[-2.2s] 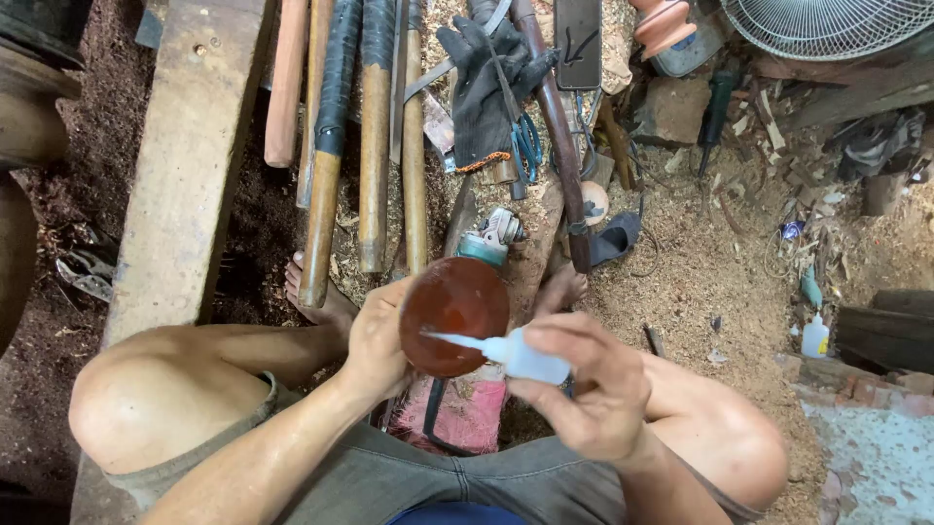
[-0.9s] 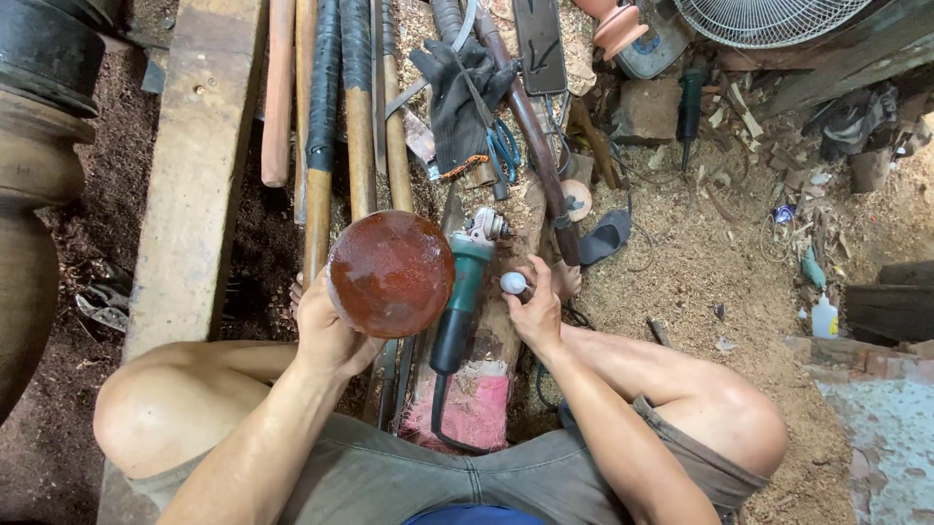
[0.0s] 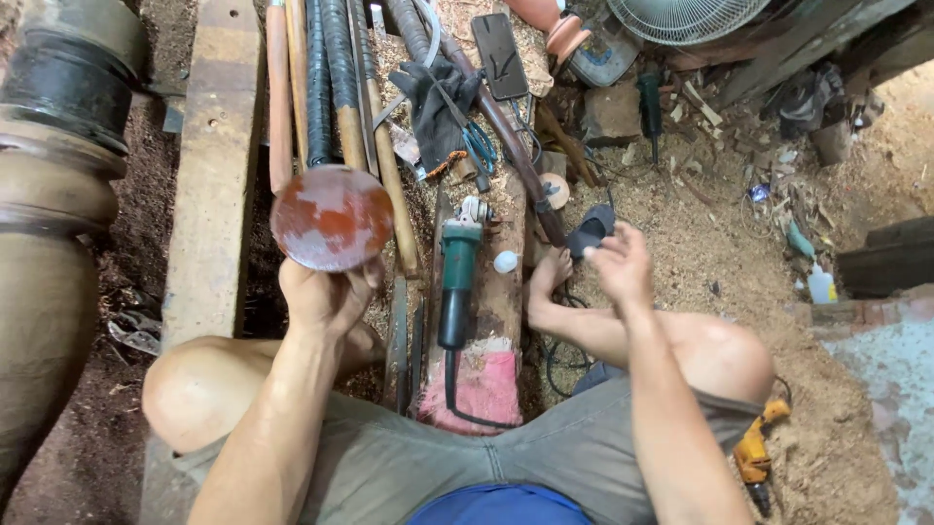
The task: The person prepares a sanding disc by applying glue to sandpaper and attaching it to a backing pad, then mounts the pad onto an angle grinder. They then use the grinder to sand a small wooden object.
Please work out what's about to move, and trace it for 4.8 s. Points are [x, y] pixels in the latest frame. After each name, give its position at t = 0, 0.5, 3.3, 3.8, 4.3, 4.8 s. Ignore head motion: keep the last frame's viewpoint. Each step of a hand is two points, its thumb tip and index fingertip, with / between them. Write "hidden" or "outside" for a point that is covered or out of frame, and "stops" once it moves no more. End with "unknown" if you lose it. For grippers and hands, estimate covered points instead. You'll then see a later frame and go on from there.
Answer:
round black and yellow backing pad: [333, 219] [358, 219] hidden hidden hidden hidden
left hand: [320, 227]/[350, 209] [371, 260]/[368, 210] unknown
right hand: [589, 253]/[620, 222] [671, 287]/[682, 266] outside unknown

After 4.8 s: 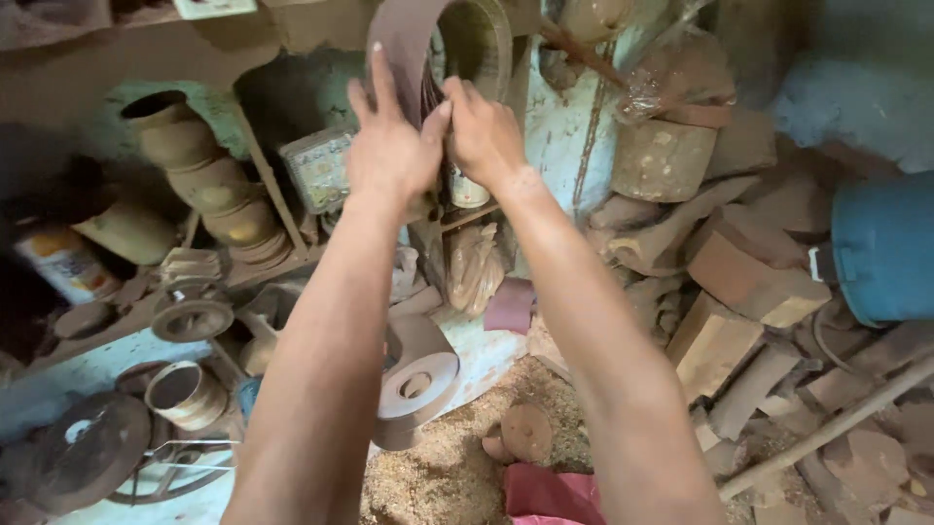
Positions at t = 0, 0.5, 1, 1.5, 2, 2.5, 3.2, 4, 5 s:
maroon sandpaper strip with green backing: hidden [465, 59] [448, 35] [517, 47] [785, 368] outside outside hidden hidden
coiled bundle of maroon sandpaper: [435, 51] [436, 43] [407, 32] [432, 52] [416, 59] [413, 128] hidden hidden hidden
left hand: [445, 112]/[363, 45] [412, 45]/[349, 1] [425, 46]/[354, 10] [445, 72]/[360, 16] [406, 74]/[325, 21] [373, 158]/[322, 128] outside unknown
right hand: [449, 112]/[450, 91] [444, 56]/[443, 48] [468, 50]/[472, 43] [497, 54]/[496, 57] [821, 397]/[798, 427] outside outside unknown

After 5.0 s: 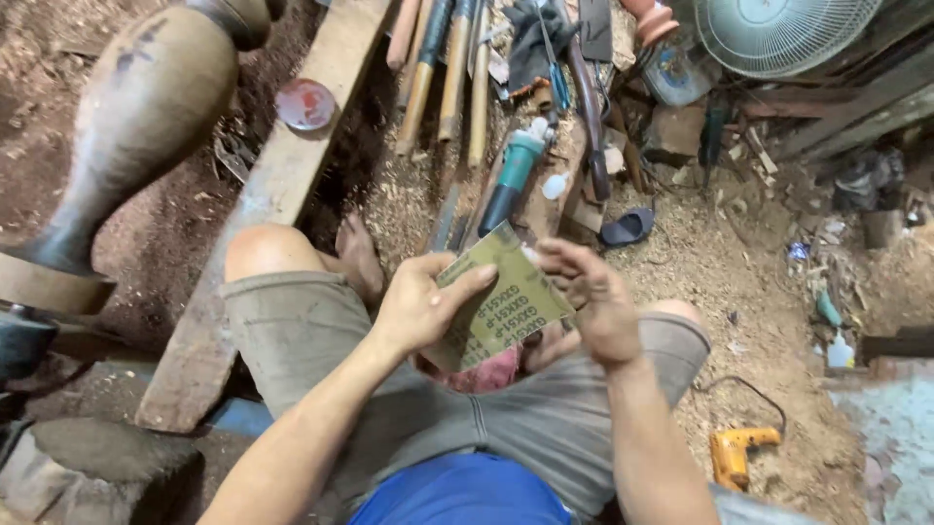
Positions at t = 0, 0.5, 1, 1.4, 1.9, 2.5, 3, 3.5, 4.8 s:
round black and yellow backing pad: [305, 105] [305, 105] [305, 105] [305, 105] [284, 131] [285, 125] [317, 107] stops
small translucent glue bottle: [555, 185] [555, 185] [555, 185] [555, 185] [555, 185] [555, 185] [555, 185] [555, 185] [518, 248]
maroon sandpaper strip with green backing: [499, 299] [496, 302] [475, 294] [458, 278] [455, 275] [455, 270] [459, 288] [516, 283] [523, 269]
left hand: [489, 275]/[479, 285] [477, 276]/[470, 281] [292, 154]/[288, 139] [243, 136]/[243, 144] [258, 129]/[263, 137] [254, 130]/[263, 139] [279, 91]/[276, 94] [553, 205]/[551, 177] [524, 256]/[525, 228]
right hand: [566, 271]/[534, 248] [541, 295]/[517, 270] [568, 257]/[539, 251] [559, 244]/[531, 236] [553, 244]/[531, 239] [550, 240]/[528, 230] [558, 261]/[534, 253] [572, 274]/[542, 265] [577, 265]/[549, 254]

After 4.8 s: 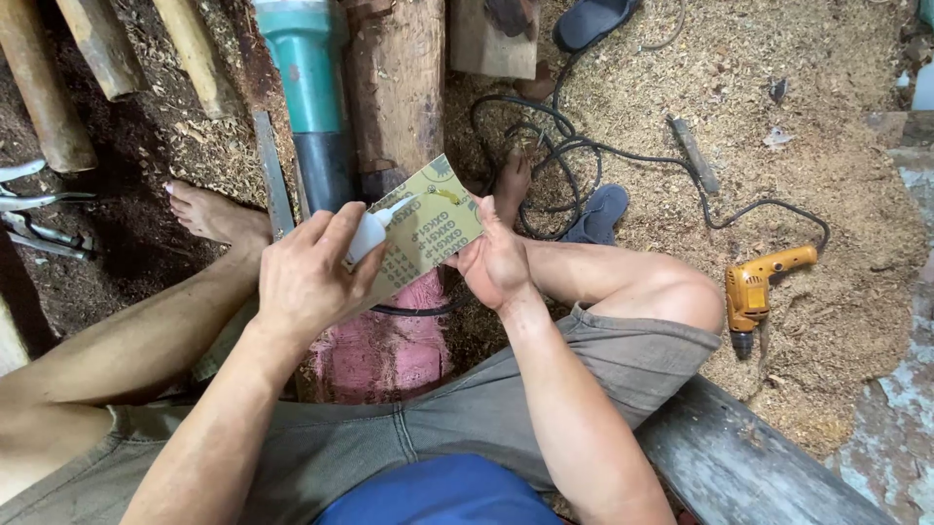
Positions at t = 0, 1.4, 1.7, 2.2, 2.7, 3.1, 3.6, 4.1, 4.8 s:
round black and yellow backing pad: outside outside outside outside outside outside [440, 241] [450, 226] [452, 201]
small translucent glue bottle: [366, 235] [367, 103] [405, 52] [391, 57] stops
maroon sandpaper strip with green backing: [409, 233] [392, 251] [416, 253] [376, 272] [364, 286] [364, 289] [302, 296] [321, 277] [332, 261]
left hand: [378, 247]/[361, 203] [397, 117]/[356, 83] [416, 73]/[389, 32] [96, 167]/[98, 161] outside outside [424, 273]/[427, 252] [438, 272]/[426, 254] [437, 244]/[430, 230]
right hand: [490, 200]/[446, 189] [484, 199]/[437, 198] [486, 208]/[444, 206] [501, 199]/[458, 194] [512, 207]/[470, 205] [500, 219]/[455, 216] [493, 213]/[449, 206] [488, 211]/[447, 211] [487, 217]/[445, 219]

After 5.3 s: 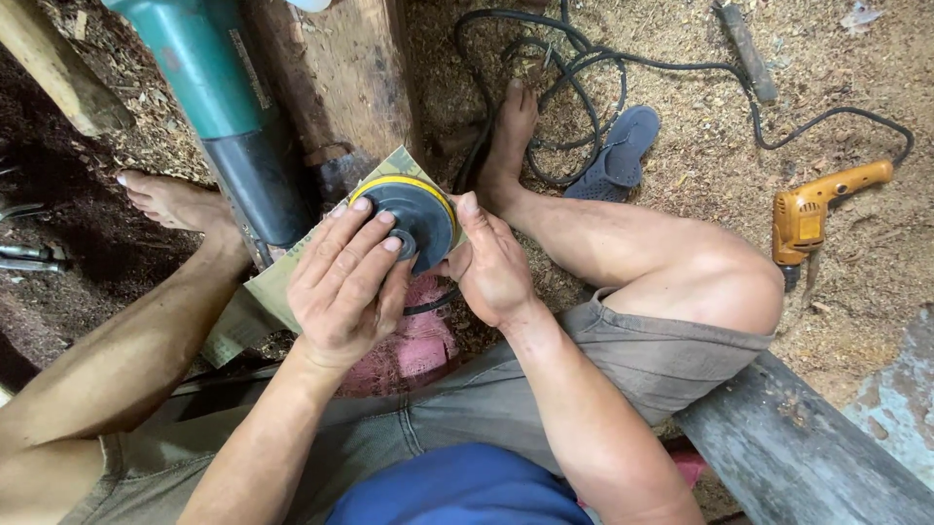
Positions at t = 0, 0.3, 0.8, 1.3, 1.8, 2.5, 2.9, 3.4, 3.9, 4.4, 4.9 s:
round black and yellow backing pad: [404, 225] [397, 223] [396, 222] [392, 229] [322, 267] [319, 280] [302, 324] [268, 434] [259, 417] [219, 395] hidden
maroon sandpaper strip with green backing: [273, 289] [268, 289] [266, 289] [265, 296] [306, 314] [312, 329] [313, 357] [306, 426] [298, 417] [280, 396] outside
left hand: [410, 249]/[393, 239] [409, 250]/[395, 237] [405, 250]/[396, 238] [409, 250]/[384, 222] [352, 248]/[355, 220] [347, 267]/[335, 237] [332, 301]/[337, 271] [312, 398]/[317, 350] [305, 391]/[315, 339] [276, 358]/[276, 301] outside
right hand: [475, 196]/[422, 199] [475, 195]/[419, 197] [472, 193]/[419, 200] [440, 215]/[417, 203] [423, 237]/[409, 213] [409, 254]/[399, 229] [389, 288]/[377, 260] [365, 374]/[339, 313] [361, 361]/[341, 323] [346, 353]/[326, 321] [210, 518]/[126, 522]

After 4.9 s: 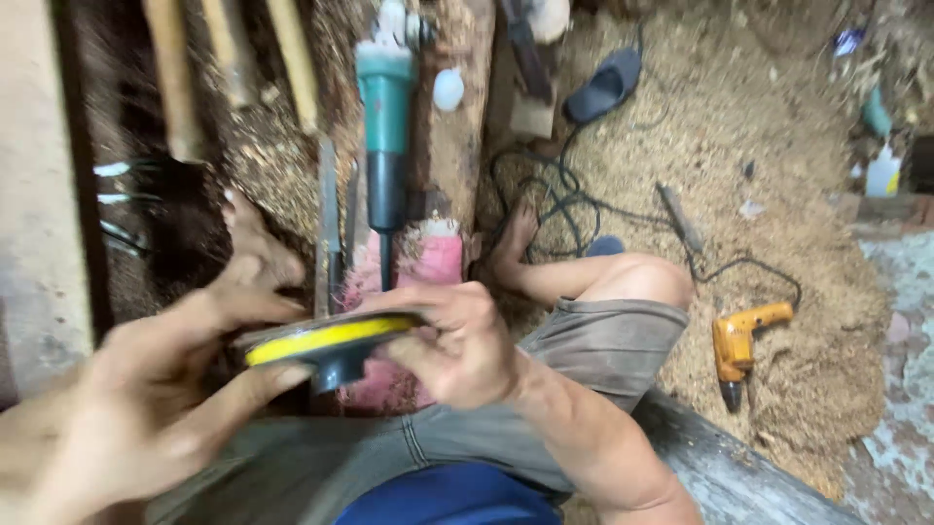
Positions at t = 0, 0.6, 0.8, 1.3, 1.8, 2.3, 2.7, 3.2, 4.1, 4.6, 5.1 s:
round black and yellow backing pad: [333, 350] hidden hidden [5, 319] [123, 264] [116, 289] [102, 291] [98, 292] [101, 307] [59, 322] [101, 428]
maroon sandpaper strip with green backing: [321, 324] outside outside [12, 23] [39, 20] [35, 42] [9, 49] outside outside outside outside
blue-handled scissors: hidden outside outside outside outside [497, 130] [348, 268] [339, 272] [293, 260] [284, 231] outside
right hand: [381, 344]/[357, 316] outside [260, 316]/[233, 275] outside outside [395, 125]/[401, 89] [290, 317]/[288, 264] [269, 319]/[290, 283] [185, 308]/[243, 272] [223, 275]/[250, 256] outside

